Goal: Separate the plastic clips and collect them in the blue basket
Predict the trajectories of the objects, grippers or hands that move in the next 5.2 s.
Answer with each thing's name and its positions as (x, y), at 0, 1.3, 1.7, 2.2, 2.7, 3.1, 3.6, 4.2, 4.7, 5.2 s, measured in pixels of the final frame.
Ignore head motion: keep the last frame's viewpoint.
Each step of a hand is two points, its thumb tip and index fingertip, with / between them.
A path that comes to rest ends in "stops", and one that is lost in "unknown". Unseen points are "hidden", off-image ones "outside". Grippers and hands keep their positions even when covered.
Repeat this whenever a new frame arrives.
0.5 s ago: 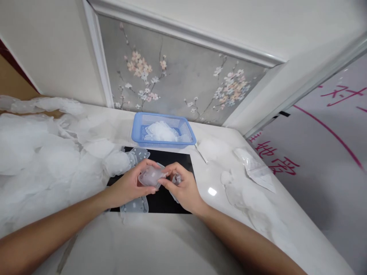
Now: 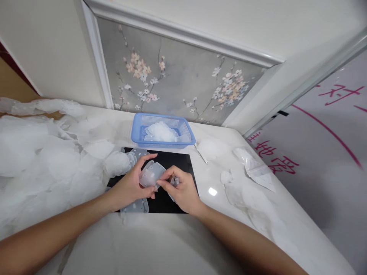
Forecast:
translucent plastic clip: (152, 175) (152, 177) (151, 177) (135, 208) (143, 178) (142, 175) (145, 170) (146, 172) (145, 174) (145, 180)
translucent plastic clip: (175, 183) (174, 184) (175, 181) (180, 185) (184, 188) (186, 190) (194, 180) (193, 180) (191, 181) (183, 185)
translucent plastic clip: (140, 156) (140, 156) (140, 156) (140, 156) (137, 155) (157, 155) (170, 168) (170, 168) (169, 170) (163, 176)
left hand: (157, 189)/(155, 156) (157, 191)/(159, 163) (157, 194)/(157, 159) (129, 216)/(134, 206) (143, 185)/(150, 169) (143, 181)/(149, 165) (141, 177)/(151, 158) (140, 180)/(153, 160) (149, 171)/(152, 165) (158, 173)/(152, 175)
right hand: (158, 181)/(163, 182) (158, 181)/(162, 183) (159, 180)/(160, 177) (267, 198)/(261, 188) (149, 166)/(141, 158) (160, 157)/(159, 156) (178, 168)/(174, 165) (184, 174)/(173, 161) (175, 167)/(174, 163) (168, 169)/(170, 171)

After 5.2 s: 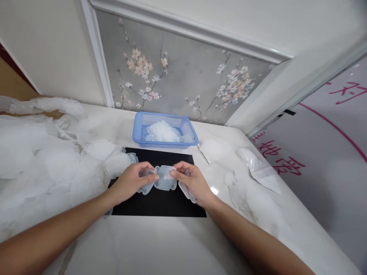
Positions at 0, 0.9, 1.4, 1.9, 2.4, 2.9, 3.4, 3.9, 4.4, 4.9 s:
translucent plastic clip: (147, 182) (142, 188) (138, 189) (141, 182) (144, 177) (145, 173) (146, 173) (146, 173) (140, 169) (135, 166)
translucent plastic clip: (187, 188) (188, 189) (191, 186) (189, 189) (194, 185) (193, 187) (190, 189) (193, 190) (210, 167) (185, 187)
translucent plastic clip: (166, 178) (167, 179) (169, 177) (168, 179) (168, 171) (170, 170) (168, 171) (186, 179) (208, 160) (173, 173)
left hand: (160, 175)/(154, 176) (159, 177)/(154, 182) (160, 185)/(151, 189) unknown
right hand: (170, 172)/(173, 173) (171, 171)/(173, 172) (174, 168)/(177, 168) (173, 169)/(175, 169) (178, 169)/(174, 164) (181, 171)/(176, 169) (178, 174)/(174, 169) (180, 167)/(178, 172) (208, 145)/(206, 153) (182, 158)/(178, 169)

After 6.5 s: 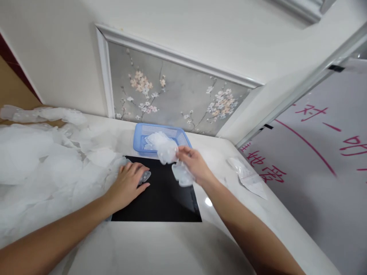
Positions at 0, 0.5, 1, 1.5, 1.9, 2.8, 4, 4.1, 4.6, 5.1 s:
translucent plastic clip: (144, 176) (138, 173) (142, 169) (148, 171) (147, 174) (149, 176) (149, 178) stops
translucent plastic clip: (183, 174) (175, 176) (168, 178) (171, 178) (171, 178) (171, 178) (172, 175) stops
translucent plastic clip: (168, 153) (152, 143) hidden hidden hidden hidden hidden hidden hidden hidden
translucent plastic clip: hidden (126, 186) (142, 190) (131, 195) stops
left hand: (147, 179)/(150, 171) (121, 170)/(133, 161) (142, 180)/(151, 174) (147, 167)/(146, 170) (147, 174)/(150, 163) (136, 189)/(155, 165) (138, 186)/(156, 165) (139, 185)/(155, 164) (140, 185)/(154, 162) (143, 185)/(152, 161)
right hand: (174, 151)/(172, 152) (149, 149)/(146, 149) (170, 176)/(167, 176) (180, 182)/(173, 169) (183, 187)/(173, 167) (184, 190)/(173, 165) (179, 190)/(172, 166) (176, 188)/(171, 167) (173, 181)/(170, 171) (174, 181)/(174, 170)

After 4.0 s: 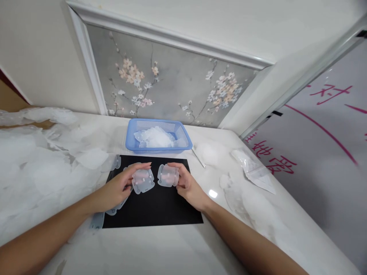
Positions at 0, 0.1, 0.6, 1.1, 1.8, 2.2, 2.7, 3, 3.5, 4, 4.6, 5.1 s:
translucent plastic clip: (143, 180) (143, 180) (143, 180) (144, 182) (144, 184) (154, 190) (149, 191) (154, 183) (157, 182) hidden hidden hidden
translucent plastic clip: (168, 176) (168, 176) (167, 175) (168, 175) (173, 174) (165, 177) (163, 182) (168, 176) (171, 176) (171, 174) (170, 171) (175, 180)
translucent plastic clip: hidden hidden hidden hidden hidden (134, 169) (134, 169) (135, 172) (134, 173) (141, 174) (144, 179) (145, 179)
left hand: (132, 189)/(150, 165) (132, 189)/(149, 164) (133, 188)/(148, 162) (137, 189)/(146, 161) (141, 185)/(147, 168) (149, 182)/(151, 182) (148, 176)/(146, 180) (130, 172)/(136, 164) (134, 171)/(135, 163) (143, 174)/(139, 166) (138, 190)/(148, 164) (140, 190)/(149, 164)
right hand: (176, 192)/(168, 166) (174, 189)/(167, 167) (169, 182)/(166, 171) (170, 183)/(171, 169) (175, 172)/(175, 164) (181, 162)/(164, 165) (159, 186)/(158, 175) (162, 178)/(164, 171) (166, 178)/(165, 171) (220, 146)/(216, 143) (173, 170)/(165, 162) (161, 180)/(161, 169)

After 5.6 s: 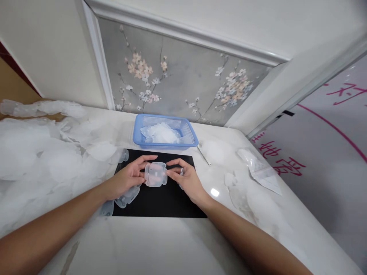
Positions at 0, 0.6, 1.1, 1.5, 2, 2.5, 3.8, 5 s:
translucent plastic clip: (181, 173) (182, 174) (183, 176) (182, 177) (183, 179) (196, 178) (185, 168) (190, 182)
translucent plastic clip: (155, 174) (156, 176) (156, 176) (155, 177) (160, 173) (185, 162) hidden hidden
translucent plastic clip: (128, 196) (128, 196) (128, 196) (128, 196) (129, 196) (136, 184) (163, 172) (143, 166)
left hand: (152, 180)/(158, 158) (151, 181)/(159, 159) (153, 176)/(158, 163) (152, 176)/(158, 164) (144, 177)/(149, 171) (143, 178)/(138, 178) (146, 181)/(160, 166) (142, 166)/(145, 154)
right hand: (165, 170)/(168, 166) (166, 171)/(168, 169) (168, 172)/(168, 169) (173, 172)/(168, 165) (169, 169)/(166, 169) (192, 154)/(186, 154) (177, 167)/(172, 160) (173, 163)/(175, 168)

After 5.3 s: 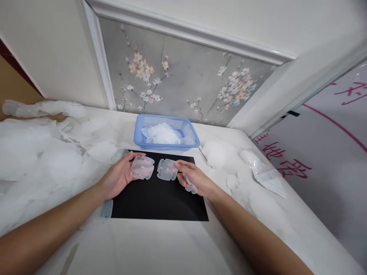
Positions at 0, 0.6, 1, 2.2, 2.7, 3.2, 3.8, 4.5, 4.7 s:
translucent plastic clip: (190, 184) (189, 181) (190, 181) (187, 180) (173, 179) (174, 176) hidden hidden hidden
translucent plastic clip: (167, 170) (167, 169) (167, 169) (167, 175) (163, 177) (170, 180) hidden hidden hidden
translucent plastic clips bunch: hidden hidden hidden hidden hidden hidden hidden (81, 197) (130, 180)
left hand: (135, 151)/(145, 155) (132, 148)/(144, 151) (132, 148)/(144, 150) (131, 149)/(146, 153) (132, 149)/(146, 154) (132, 151)/(148, 156) (101, 165)/(104, 152) (107, 152)/(112, 150) (114, 151)/(120, 148)
right hand: (174, 163)/(175, 170) (177, 162)/(170, 161) (176, 161)/(170, 162) (182, 157)/(172, 164) (172, 179)/(167, 163) (170, 172)/(174, 175) (124, 161)/(123, 152) (81, 200)/(79, 199) (137, 178)/(125, 176)

